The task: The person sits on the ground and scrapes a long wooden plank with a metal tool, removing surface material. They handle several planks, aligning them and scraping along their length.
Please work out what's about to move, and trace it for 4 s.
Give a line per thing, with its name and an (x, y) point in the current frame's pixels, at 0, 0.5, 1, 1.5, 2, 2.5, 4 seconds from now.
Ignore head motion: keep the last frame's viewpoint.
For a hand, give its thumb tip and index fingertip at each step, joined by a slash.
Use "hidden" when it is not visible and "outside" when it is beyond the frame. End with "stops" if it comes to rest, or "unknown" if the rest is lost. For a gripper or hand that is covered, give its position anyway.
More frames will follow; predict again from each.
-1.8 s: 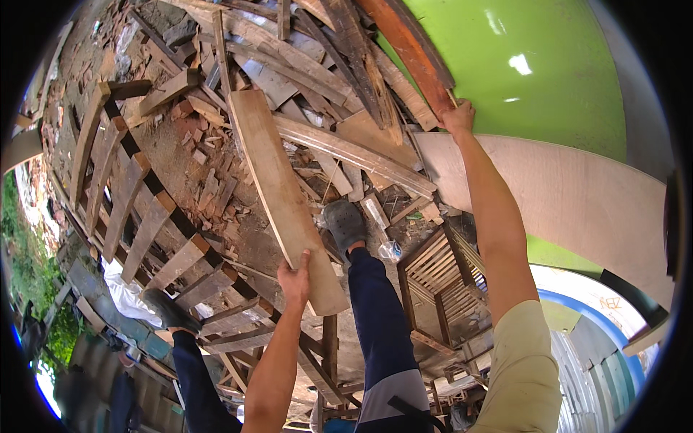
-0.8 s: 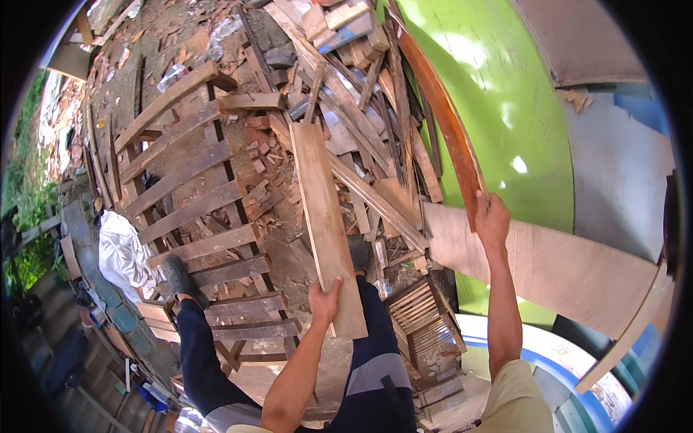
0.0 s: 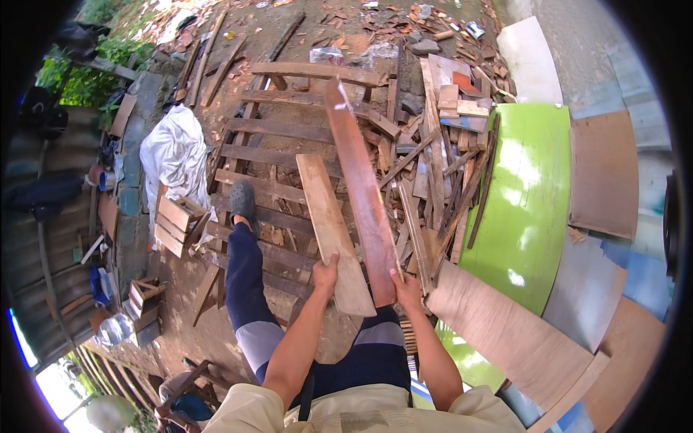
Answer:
light tan wooden plank: (331, 233) (307, 222) (216, 150) (137, 142) (144, 106) (149, 92) (148, 126)
reddish-brown varnished plank: (363, 189) (335, 177) (234, 121) (132, 116) (142, 92) (145, 75) (144, 126)
left hand: (338, 253)/(334, 259) (313, 238)/(314, 246) (228, 162)/(233, 183) (139, 151)/(147, 169) (142, 123)/(151, 139) (142, 102)/(149, 118) (138, 140)/(142, 148)
right hand: (394, 270)/(396, 277) (366, 258)/(378, 270) (254, 193)/(275, 213) (132, 176)/(157, 195) (144, 122)/(162, 151) (133, 107)/(148, 135) (132, 146)/(144, 169)

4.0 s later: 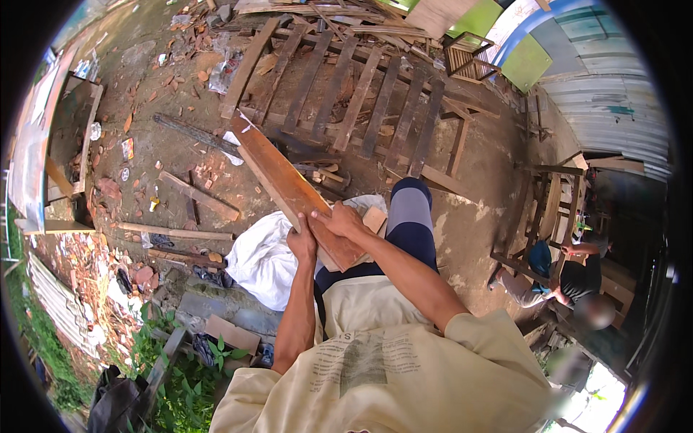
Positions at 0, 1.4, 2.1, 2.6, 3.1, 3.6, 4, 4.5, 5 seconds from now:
light tan wooden plank: (281, 206) (410, 207) (428, 257) (436, 242) (439, 207) (471, 153) (468, 137) (471, 146) (471, 146)
reddish-brown varnished plank: (290, 187) (415, 168) (453, 155) (461, 143) (440, 127) (440, 127) (440, 127) (441, 128) (430, 129)
left hand: (302, 214)/(307, 223) (424, 224)/(415, 230) (443, 265)/(436, 266) (456, 255)/(448, 258) (460, 226)/(451, 231) (475, 180)/(457, 177) (472, 188)/(453, 173) (445, 176)/(433, 168) (422, 172)/(415, 158)
right hand: (312, 216)/(339, 209) (439, 201)/(441, 190) (466, 185)/(470, 181) (464, 177)/(466, 178) (445, 165)/(444, 168) (476, 165)/(471, 160) (468, 159)/(467, 157) (472, 161)/(471, 157) (473, 160)/(473, 155)

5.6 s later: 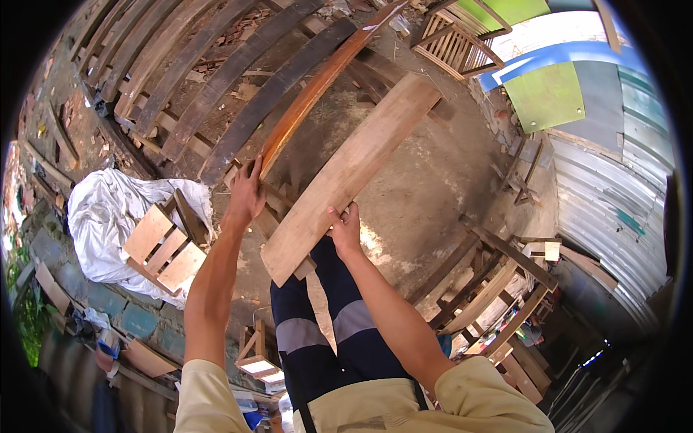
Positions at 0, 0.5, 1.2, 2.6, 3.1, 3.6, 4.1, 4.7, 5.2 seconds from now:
light tan wooden plank: (349, 171) (357, 170) (354, 168) (360, 177) (356, 170) (346, 171) (333, 177) (289, 116) (289, 116)
reddish-brown varnished plank: (312, 92) (318, 110) (334, 117) (313, 112) (314, 107) (345, 103) (361, 129) (362, 191) (362, 104)
left hand: (259, 187)/(258, 155) (276, 204)/(269, 170) (296, 192)/(267, 160) (288, 187)/(270, 162) (293, 174)/(261, 154) (282, 183)/(255, 153) (301, 204)/(275, 171) (284, 222)/(277, 178) (332, 190)/(299, 158)
right hand: (329, 208)/(343, 198) (338, 202)/(352, 195) (338, 202)/(353, 194) (342, 210)/(351, 206) (336, 205)/(346, 199) (332, 206)/(341, 202) (320, 195)/(326, 189) (356, 178)/(375, 157) (380, 118)/(392, 129)

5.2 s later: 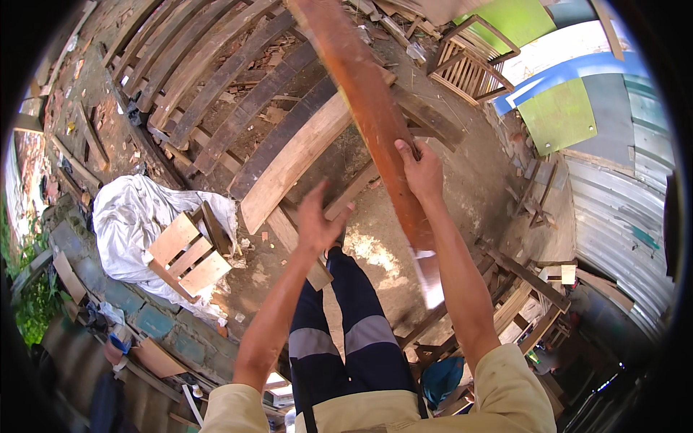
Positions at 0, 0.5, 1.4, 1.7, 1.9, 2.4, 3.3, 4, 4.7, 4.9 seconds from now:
light tan wooden plank: (306, 146) (306, 146) (306, 146) (306, 146) (306, 146) (312, 136) (324, 145) (327, 144) (330, 134) (325, 136)
reddish-brown varnished plank: (379, 130) (372, 176) (377, 193) (377, 193) (376, 193) (373, 193) hidden (381, 195) stops
left hand: (351, 208)/(322, 178) (339, 247)/(312, 210) (337, 262)/(314, 231) (337, 263)/(313, 233) (329, 247)/(306, 224) (283, 202)/(272, 168) (306, 205)/(291, 179) (305, 205)/(292, 178) (305, 197)/(294, 168) (299, 198)/(289, 170)
right hand: (394, 143)/(406, 153) (372, 184)/(370, 190) (372, 190)/(395, 163) (357, 197)/(372, 166) stops

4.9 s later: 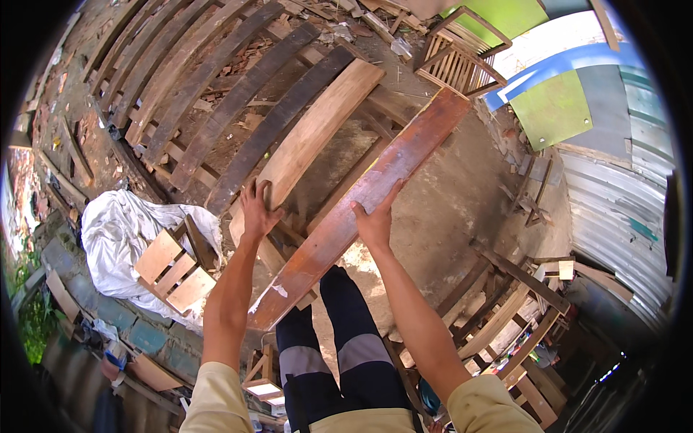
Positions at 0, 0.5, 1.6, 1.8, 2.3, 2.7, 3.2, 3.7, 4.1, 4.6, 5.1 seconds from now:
light tan wooden plank: (302, 144) (292, 139) (286, 152) stops
reddish-brown varnished plank: (364, 202) (360, 205) (314, 203) (311, 200) (305, 196) stops
left hand: (280, 210)/(267, 181) (273, 200)/(265, 176) (251, 258)/(248, 259) (244, 251)/(244, 257) (241, 246)/(242, 247) (243, 247)/(244, 244) (246, 244)/(249, 244) stops
right hand: (355, 204)/(401, 181) (356, 203)/(403, 181) (311, 198)/(356, 169) (309, 196)/(353, 167) (313, 186)/(352, 156) (310, 187)/(349, 155) (312, 185)/(351, 154) (313, 186)/(352, 153) (311, 186)/(352, 153) (312, 187)/(352, 154) (316, 224)/(344, 200)

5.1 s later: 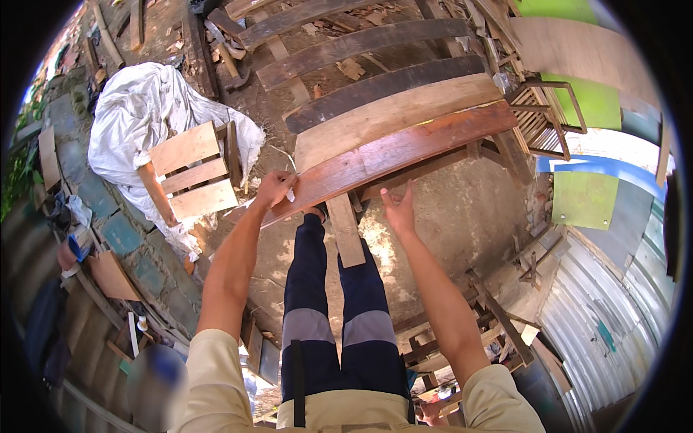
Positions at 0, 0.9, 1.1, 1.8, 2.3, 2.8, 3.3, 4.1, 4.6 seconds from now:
reddish-brown varnished plank: (374, 160) (374, 159) (375, 161) (386, 191) (341, 219) (145, 250) (88, 249) (104, 59) (151, 61)
left hand: (295, 177)/(292, 181) (298, 177)/(295, 182) (299, 176)/(297, 180) (301, 223)/(295, 219) (244, 310)/(241, 295) (151, 335)/(158, 322) (110, 320)/(121, 314) (81, 128)/(95, 134) (132, 111)/(140, 115)
right hand: (382, 190)/(412, 182) (383, 169)/(392, 170) (390, 167)/(391, 170) (405, 198)/(403, 193) (403, 278)/(390, 253) (319, 288)/(321, 273) (192, 249)/(212, 237) (206, 80)/(229, 75) (250, 58)/(270, 47)

